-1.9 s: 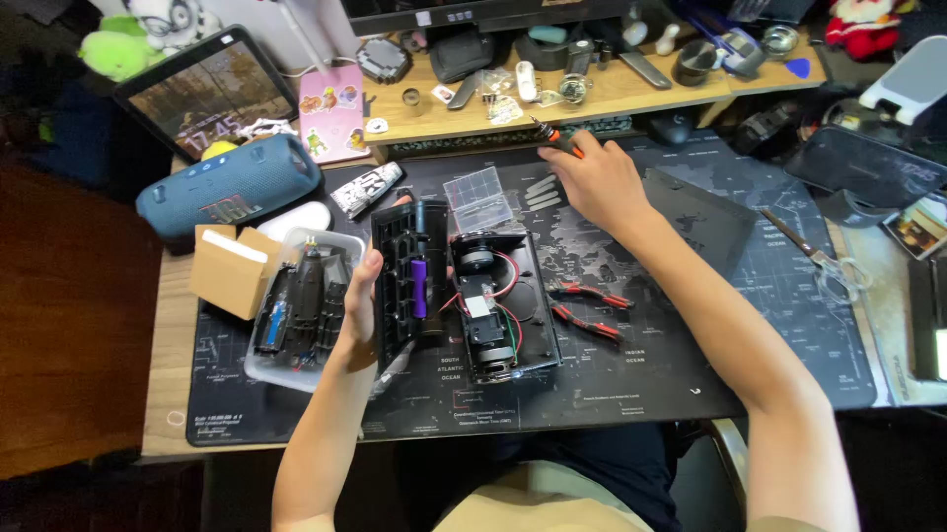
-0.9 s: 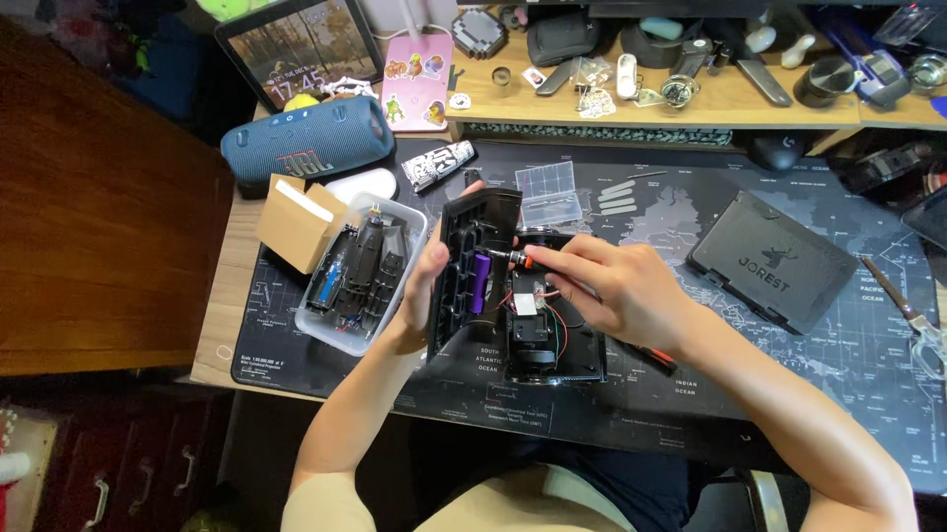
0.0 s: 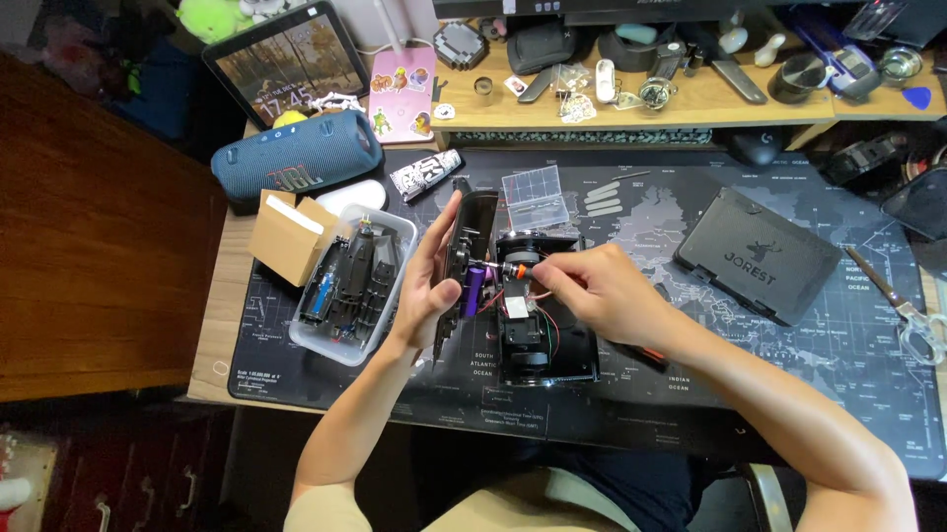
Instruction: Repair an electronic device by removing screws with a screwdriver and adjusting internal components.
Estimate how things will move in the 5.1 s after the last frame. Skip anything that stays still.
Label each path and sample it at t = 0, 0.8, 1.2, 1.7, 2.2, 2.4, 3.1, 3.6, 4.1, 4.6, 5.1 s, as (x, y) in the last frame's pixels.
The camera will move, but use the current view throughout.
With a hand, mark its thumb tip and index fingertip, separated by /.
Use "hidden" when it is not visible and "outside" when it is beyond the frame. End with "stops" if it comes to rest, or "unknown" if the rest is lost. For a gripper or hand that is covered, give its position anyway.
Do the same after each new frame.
orange and black screwdriver: (545, 275) (550, 276) (550, 275) (551, 275) (556, 276) (553, 274) (556, 267) (511, 221) stops
left hand: (450, 286)/(450, 192) (454, 291)/(458, 198) (456, 287)/(457, 195) (450, 285)/(450, 194) (446, 286)/(452, 197) (437, 281)/(445, 194) (429, 262)/(439, 190) (434, 273)/(434, 183) (456, 290)/(444, 191) stops
right hand: (540, 272)/(554, 296) (545, 270)/(561, 287) (550, 268)/(556, 280) (536, 281)/(541, 269) (542, 273)/(534, 258) (542, 286)/(536, 265) (543, 272)/(537, 258) (486, 256)/(481, 251) (492, 256)/(487, 253) stops

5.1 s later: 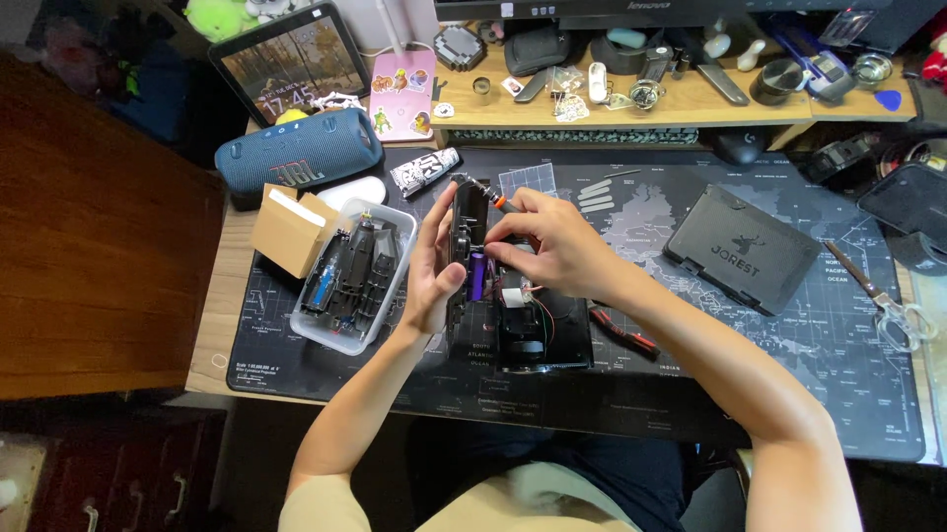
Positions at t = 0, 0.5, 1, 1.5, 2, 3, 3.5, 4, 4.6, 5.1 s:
orange and black screwdriver: (511, 208) (512, 208) (513, 206) (589, 176) (644, 182) (510, 292) (515, 292) (515, 295) stops
black ribbed plastic cover panel: (465, 260) (472, 259) (470, 259) (460, 261) (447, 255) stops
purple cylindrical battery: (478, 276) (484, 280) (484, 281) (471, 270) (469, 263) (452, 259) (458, 265) (459, 268) (463, 265) (483, 268)
left hand: (463, 274)/(452, 184) (469, 280)/(462, 190) (459, 276)/(464, 190) (428, 238)/(453, 181) (412, 221)/(454, 192) (403, 226)/(470, 224) (411, 230)/(476, 225) (405, 240)/(445, 208) (413, 250)/(436, 183) (417, 237)/(450, 205)
right hand: (491, 245)/(491, 245) (499, 254)/(499, 250) (502, 257)/(500, 253) (559, 232)/(556, 217) (630, 216)/(636, 211) (519, 296)/(506, 292) (517, 296)/(506, 292) (522, 304)/(514, 291) (522, 304)/(518, 303) (519, 305)/(524, 303)

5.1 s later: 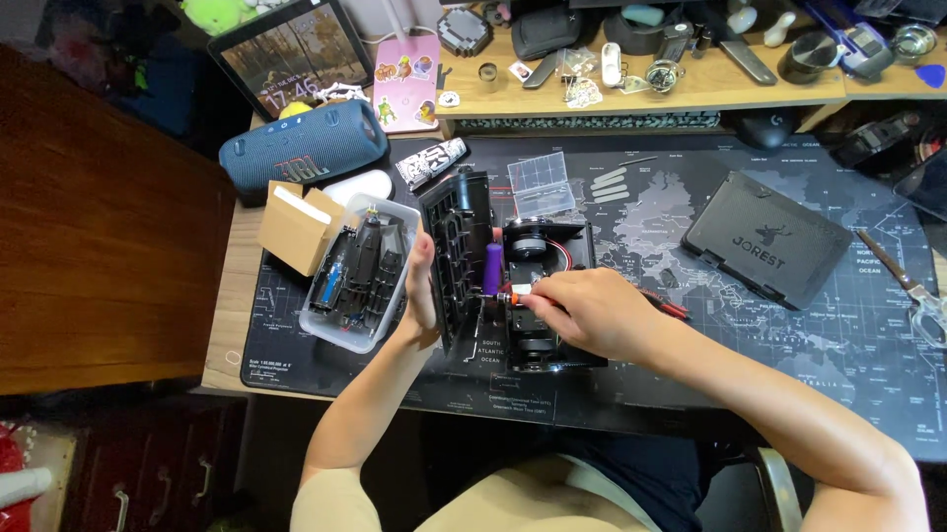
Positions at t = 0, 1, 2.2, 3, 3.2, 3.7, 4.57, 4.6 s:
orange and black screwdriver: (531, 301) (545, 275) (449, 289) (664, 235) stops
black ribbed plastic cover panel: (456, 257) (442, 249) (342, 417) (456, 340) (456, 330) (460, 324) (461, 356) (461, 356)
purple cylindrical battery: (493, 267) (491, 319) hidden (587, 266) (606, 264) (625, 290) stops
left hand: (424, 236)/(458, 201) (401, 222)/(454, 196) (260, 438)/(332, 362) (400, 293)/(428, 285) (418, 278)/(423, 251) (451, 294)/(411, 252) (531, 323)/(524, 267) (536, 327)/(533, 275)
right hand: (531, 304)/(536, 302) (541, 282)/(521, 267) (475, 312)/(477, 311) (603, 255)/(571, 236) (604, 256)/(590, 237) (603, 290)/(598, 273) (609, 276)/(610, 257) (608, 278)/(610, 258)

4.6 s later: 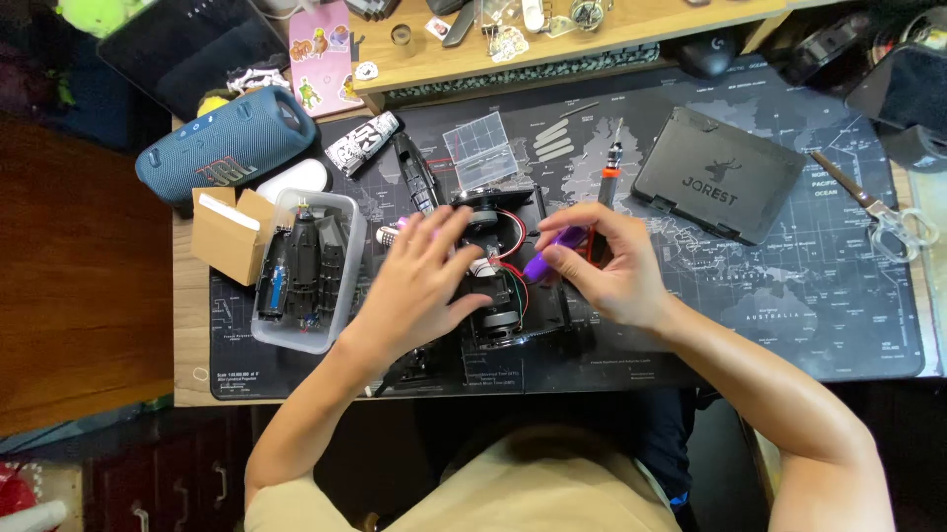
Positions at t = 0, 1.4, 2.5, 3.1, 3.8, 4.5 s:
orange and black screwdriver: (607, 191) (607, 191) (556, 248) (557, 222) (575, 218) (524, 218)
purple cylindrical battery: (553, 253) (547, 263) (518, 299) (453, 223) (470, 229) (474, 227)
left hand: (489, 302)/(478, 250) (478, 252)/(478, 246) (491, 295)/(505, 291) (443, 245)/(444, 239) (459, 247)/(451, 236) (465, 245)/(456, 233)
right hand: (543, 246)/(542, 225) (536, 258)/(537, 243) (500, 320)/(504, 285) (553, 224)/(542, 203) (554, 222)/(557, 219) (516, 218)/(528, 207)

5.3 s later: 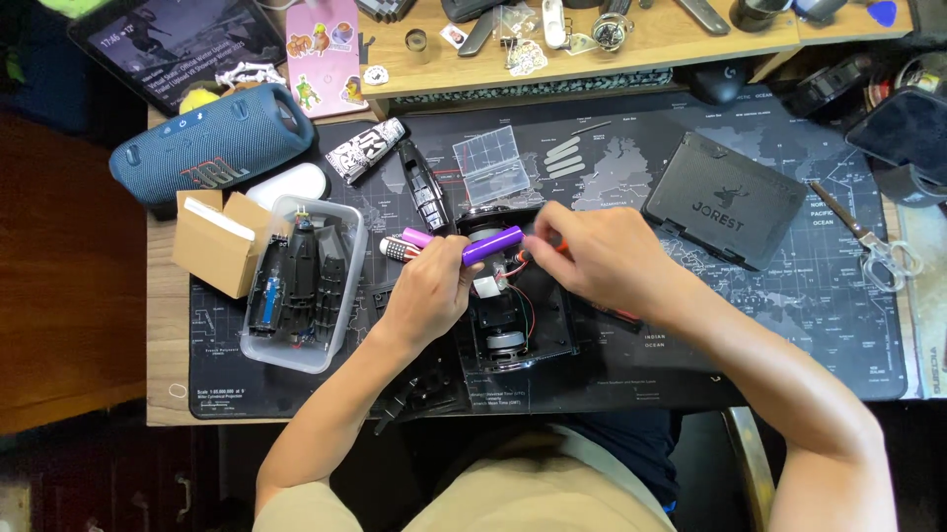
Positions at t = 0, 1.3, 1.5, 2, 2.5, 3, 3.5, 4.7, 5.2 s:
orange and black screwdriver: (542, 248) (541, 242) (540, 243) (539, 242) (543, 243) (549, 239) (576, 241) (653, 150) (648, 158)
purple cylindrical battery: (490, 245) (484, 236) (484, 237) (484, 237) (493, 247) (493, 249) (521, 266) stops
left hand: (481, 263)/(470, 252) (474, 257)/(465, 245) (475, 256)/(464, 246) (477, 258)/(466, 249) (491, 267)/(476, 261) (492, 270)/(481, 243) (520, 293)/(520, 248) (473, 168)/(470, 166) (450, 139)/(455, 143)
right hand: (535, 243)/(546, 237) (535, 239)/(527, 219) (546, 245)/(525, 230) (536, 254)/(523, 230) (542, 246)/(522, 234) (538, 245)/(527, 231) (579, 229)/(557, 221) (669, 118)/(677, 122) (672, 122)/(684, 102)

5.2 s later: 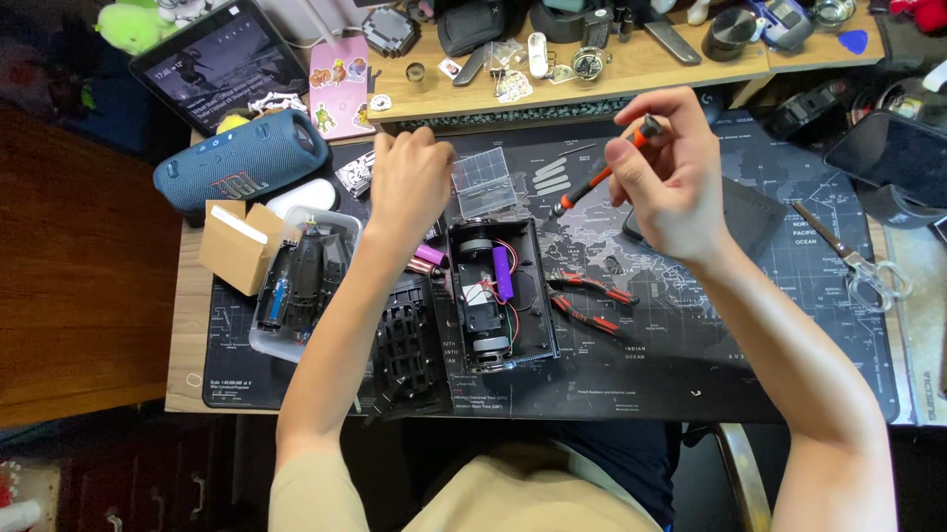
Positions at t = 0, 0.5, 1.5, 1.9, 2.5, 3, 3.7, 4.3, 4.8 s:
orange and black screwdriver: (601, 173) (513, 237) (497, 255) (490, 250) (491, 254) (492, 249) (491, 253) (497, 239) (537, 182)
left hand: (442, 158)/(447, 162) (482, 305)/(458, 239) (468, 353)/(462, 232) (466, 352)/(462, 233) (467, 352)/(467, 241) (467, 349)/(461, 261) (468, 347)/(465, 261) (463, 260)/(458, 260) (465, 164)/(461, 165)
right hand: (611, 140)/(626, 123) (520, 226)/(530, 217) (493, 256)/(497, 249) (497, 256)/(479, 240) (497, 253)/(471, 236) (492, 251)/(472, 235) (491, 253)/(472, 239) (514, 228)/(497, 216) (564, 165)/(554, 162)

